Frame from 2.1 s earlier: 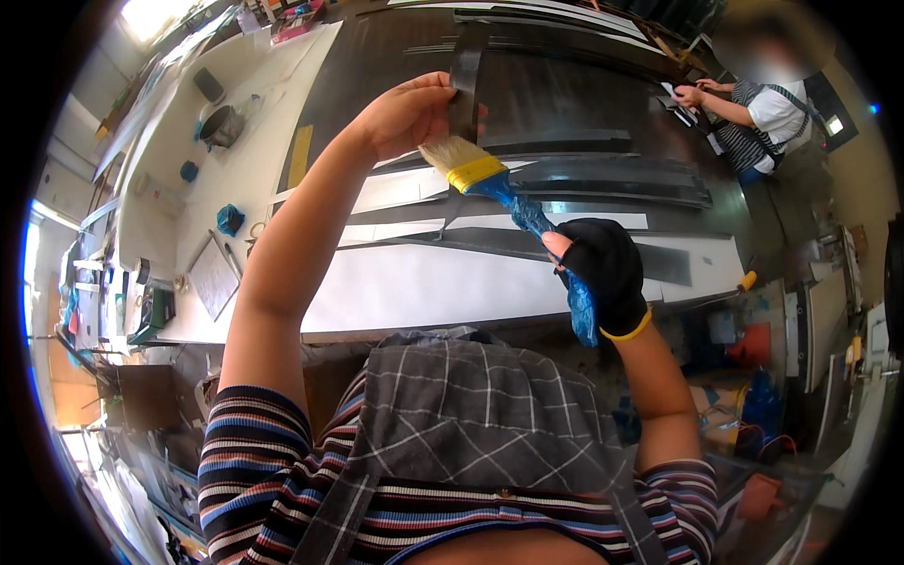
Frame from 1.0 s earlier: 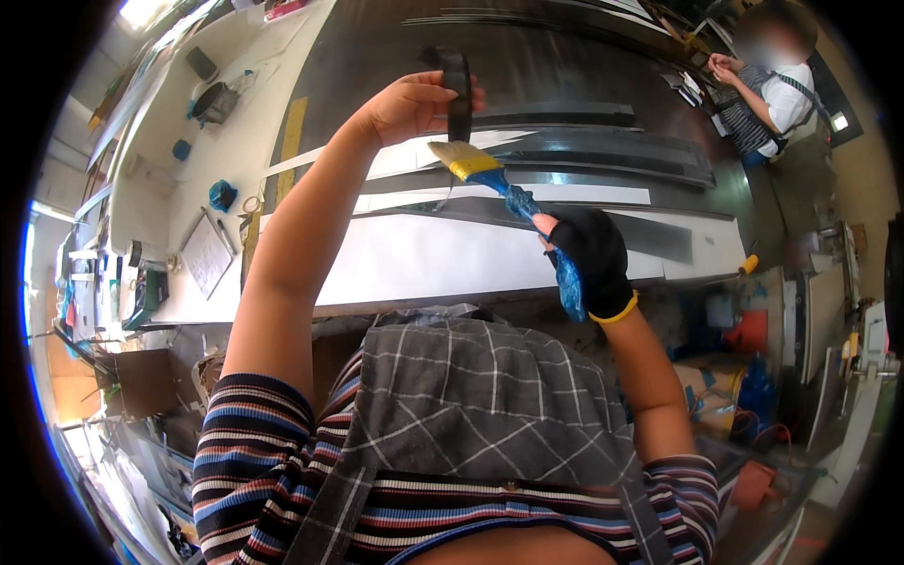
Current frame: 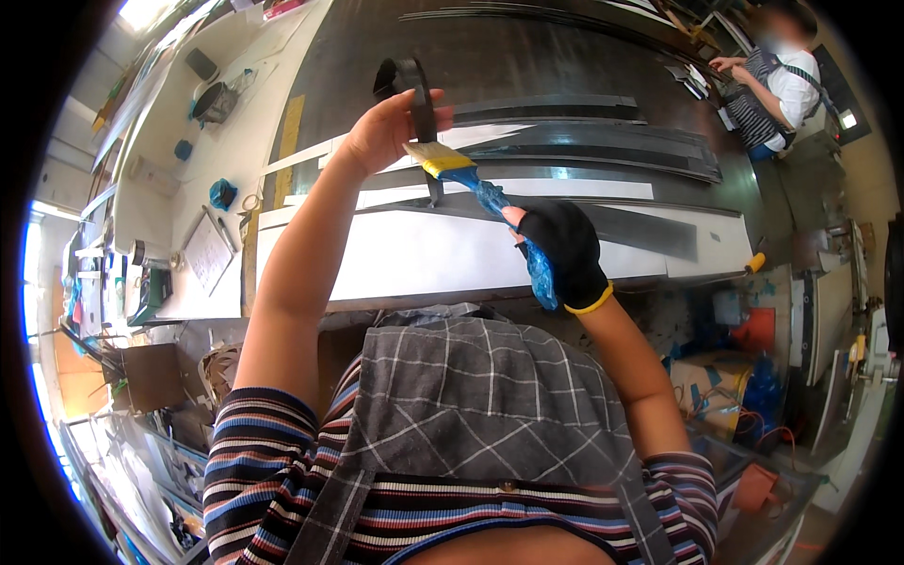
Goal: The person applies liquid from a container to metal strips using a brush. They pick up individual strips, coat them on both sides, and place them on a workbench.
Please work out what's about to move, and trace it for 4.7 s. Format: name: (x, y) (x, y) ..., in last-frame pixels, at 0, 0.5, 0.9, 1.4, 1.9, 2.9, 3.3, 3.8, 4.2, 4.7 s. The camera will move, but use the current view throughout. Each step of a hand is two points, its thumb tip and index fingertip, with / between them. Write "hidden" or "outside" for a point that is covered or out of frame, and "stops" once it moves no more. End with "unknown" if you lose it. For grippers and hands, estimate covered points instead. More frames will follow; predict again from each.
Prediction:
brush with yellow ferrule and blue-wrapped handle: (493, 202) (489, 207) (467, 226) (485, 241) (540, 133) outside outside stops
narrow tapered black strip: (411, 71) (393, 81) (364, 88) (358, 98) (705, 110) (705, 110) (705, 110) (705, 110) (656, 93) (673, 120)
left hand: (409, 92)/(442, 96) (407, 120)/(435, 115) (377, 124)/(405, 115) (366, 122)/(393, 111) (406, 171)/(429, 154) (419, 309)/(406, 305) (390, 314)/(380, 311) (396, 327)/(394, 315) (523, 415)/(517, 409) (544, 395)/(540, 386)
right hand: (512, 230)/(513, 214) (509, 235)/(509, 225) (487, 255)/(481, 243) (505, 262)/(508, 256) (559, 169)/(569, 139) outside outside (613, 21)/(614, 11) outside outside

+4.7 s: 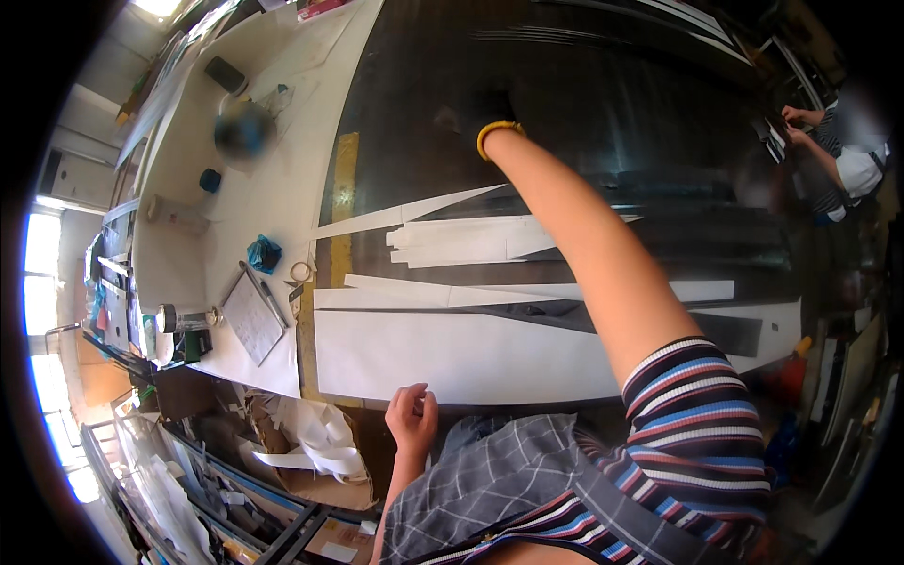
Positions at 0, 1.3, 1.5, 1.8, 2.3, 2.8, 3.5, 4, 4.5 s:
narrow tapered black strip: (565, 191) (770, 245) (792, 281) (669, 287) (644, 317) (682, 314) (594, 354) (602, 357) (602, 361)

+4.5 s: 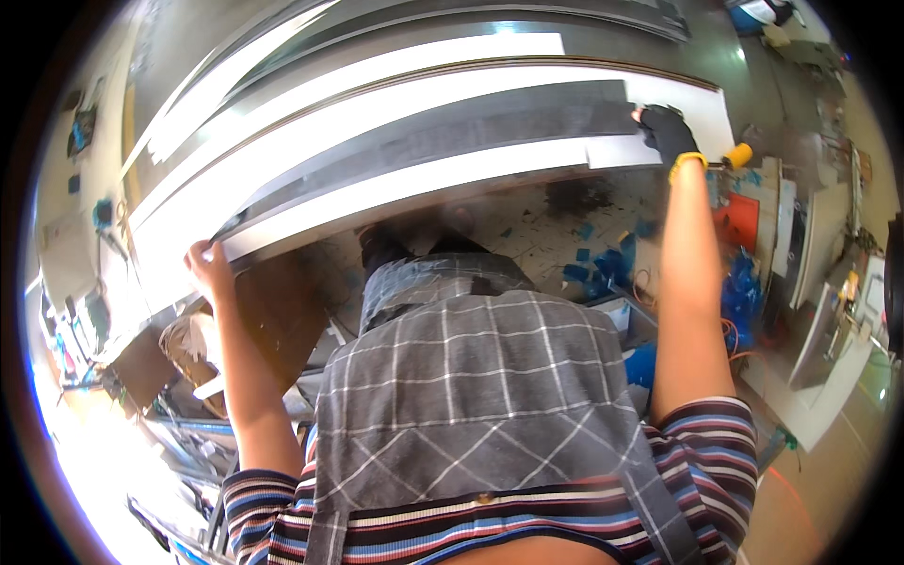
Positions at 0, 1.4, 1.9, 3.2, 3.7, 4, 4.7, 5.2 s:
narrow tapered black strip: (417, 155) (414, 153) (412, 154) (430, 135) (437, 140) (425, 142) (432, 146) (432, 146)
left hand: (214, 245)/(206, 244) (209, 246)/(201, 244) (207, 245)/(200, 245) (604, 167)/(611, 132) (616, 158)/(619, 130) (513, 180)/(512, 147) (510, 193)/(505, 148) (506, 193)/(501, 145)
right hand: (634, 111)/(637, 120) (620, 111)/(623, 110) (620, 111)/(635, 124) (642, 88)/(625, 99) (649, 103)/(628, 106) (654, 108)/(631, 109) (618, 121)/(596, 124) (662, 125)/(645, 120)

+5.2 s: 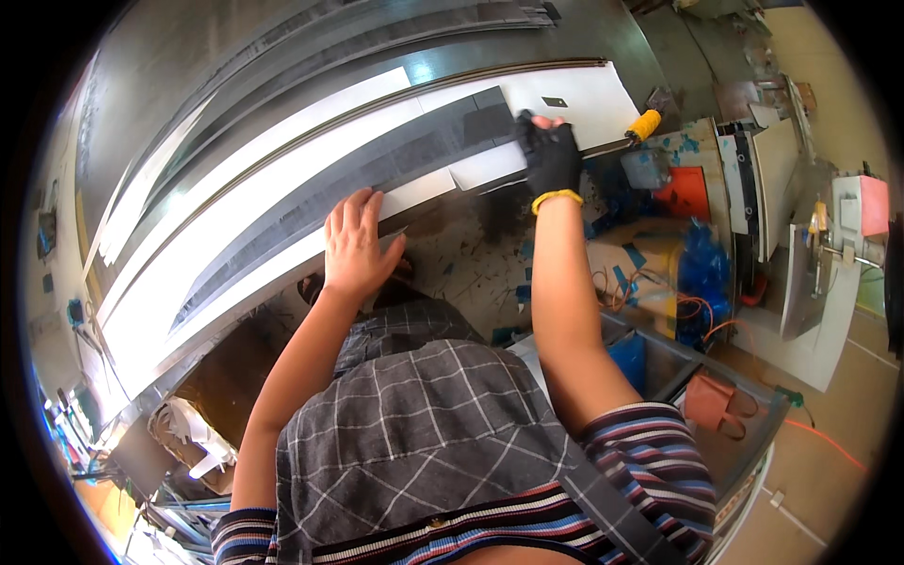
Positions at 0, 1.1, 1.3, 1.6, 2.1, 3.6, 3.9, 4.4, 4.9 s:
left hand: (396, 238)/(377, 193) (224, 312)/(205, 301) (225, 319)/(203, 303) (236, 321)/(210, 301) (237, 325)/(210, 301) (230, 330)/(206, 309) (217, 323)/(195, 308) (215, 320)/(192, 301) (254, 294)/(239, 277)
right hand: (552, 119)/(532, 120) (417, 146)/(390, 162) (383, 159)/(360, 173) (192, 253)/(196, 275) (193, 234)/(195, 252) (482, 120)/(491, 114) (466, 149)/(475, 146) (450, 158)/(447, 156) (438, 136)/(430, 154)

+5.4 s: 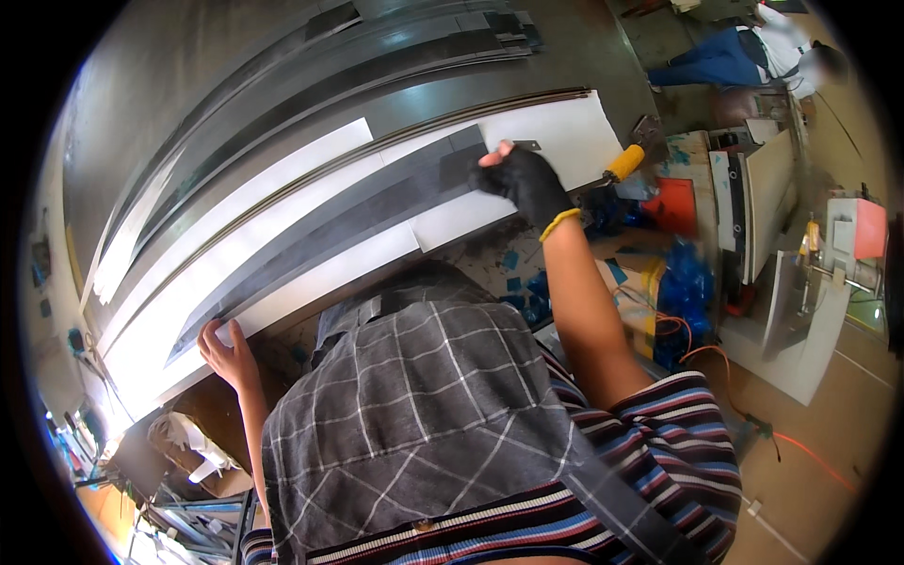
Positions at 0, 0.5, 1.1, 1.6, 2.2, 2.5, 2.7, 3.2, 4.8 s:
narrow tapered black strip: (332, 237) (326, 238) (316, 223) (300, 116) (288, 139) hidden hidden hidden hidden
wide tapered dark gray strip: (325, 220) (318, 223) (308, 212) (294, 97) (257, 131) stops
long thin dark rod: hidden hidden (308, 205) (308, 205) (308, 205) (270, 242) (269, 267) (341, 271) (330, 263)
left hand: (231, 323)/(218, 323) (214, 322)/(200, 311) (206, 295)/(206, 283) (178, 183)/(172, 168) (253, 316)/(246, 313) (264, 312)/(254, 308) (264, 313)/(253, 308) (274, 338)/(265, 331) (265, 318)/(251, 307)
right hand: (518, 143)/(504, 158) (494, 125)/(497, 140) (477, 109)/(476, 108) (473, 21)/(475, 29) (519, 135)/(514, 132) (556, 127)/(552, 115) (555, 153)/(556, 144) (537, 202)/(544, 186) (521, 174)/(522, 154)

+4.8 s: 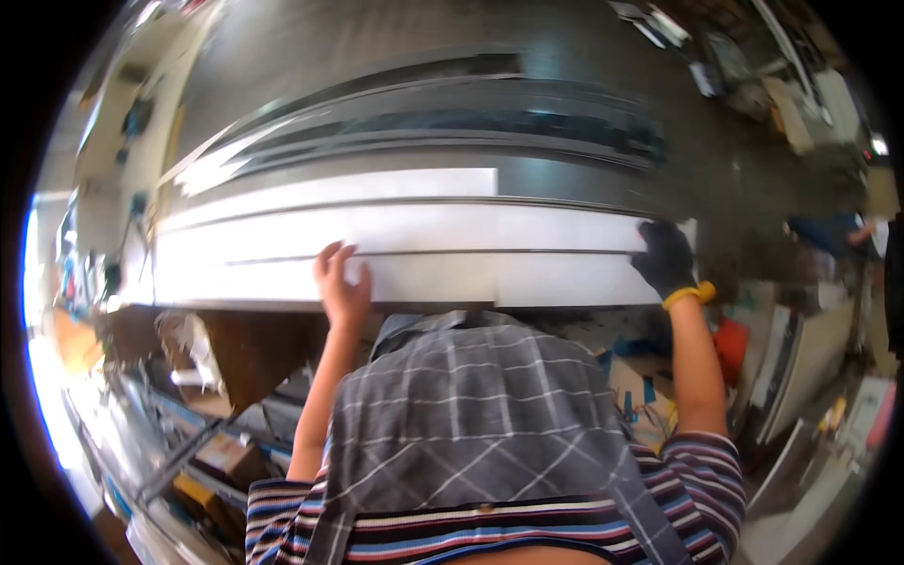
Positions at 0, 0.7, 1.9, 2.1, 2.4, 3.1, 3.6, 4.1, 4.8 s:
tapered dark gray strip with taped edge: (438, 145) (449, 138) (453, 286) (450, 289) (450, 289) (444, 288) (475, 283) (530, 282) (539, 282)
white tape backing strip: hidden hidden hidden hidden hidden (301, 277) (317, 277) (261, 282) (105, 360)
left hand: (364, 264)/(358, 247) (394, 159)/(389, 134) (303, 290)/(312, 294) (307, 298)/(311, 311) (324, 273)/(315, 276) (298, 278)/(297, 271) (303, 281)/(298, 286) (177, 295)/(183, 291) (118, 373)/(110, 374)
right hand: (636, 250)/(643, 234) (625, 106)/(622, 112) (664, 274)/(657, 271) (662, 267)/(668, 267) (590, 284)/(602, 277) (580, 287)/(590, 276) (614, 280)/(622, 270) (685, 279)/(693, 271) (653, 294)/(661, 277)

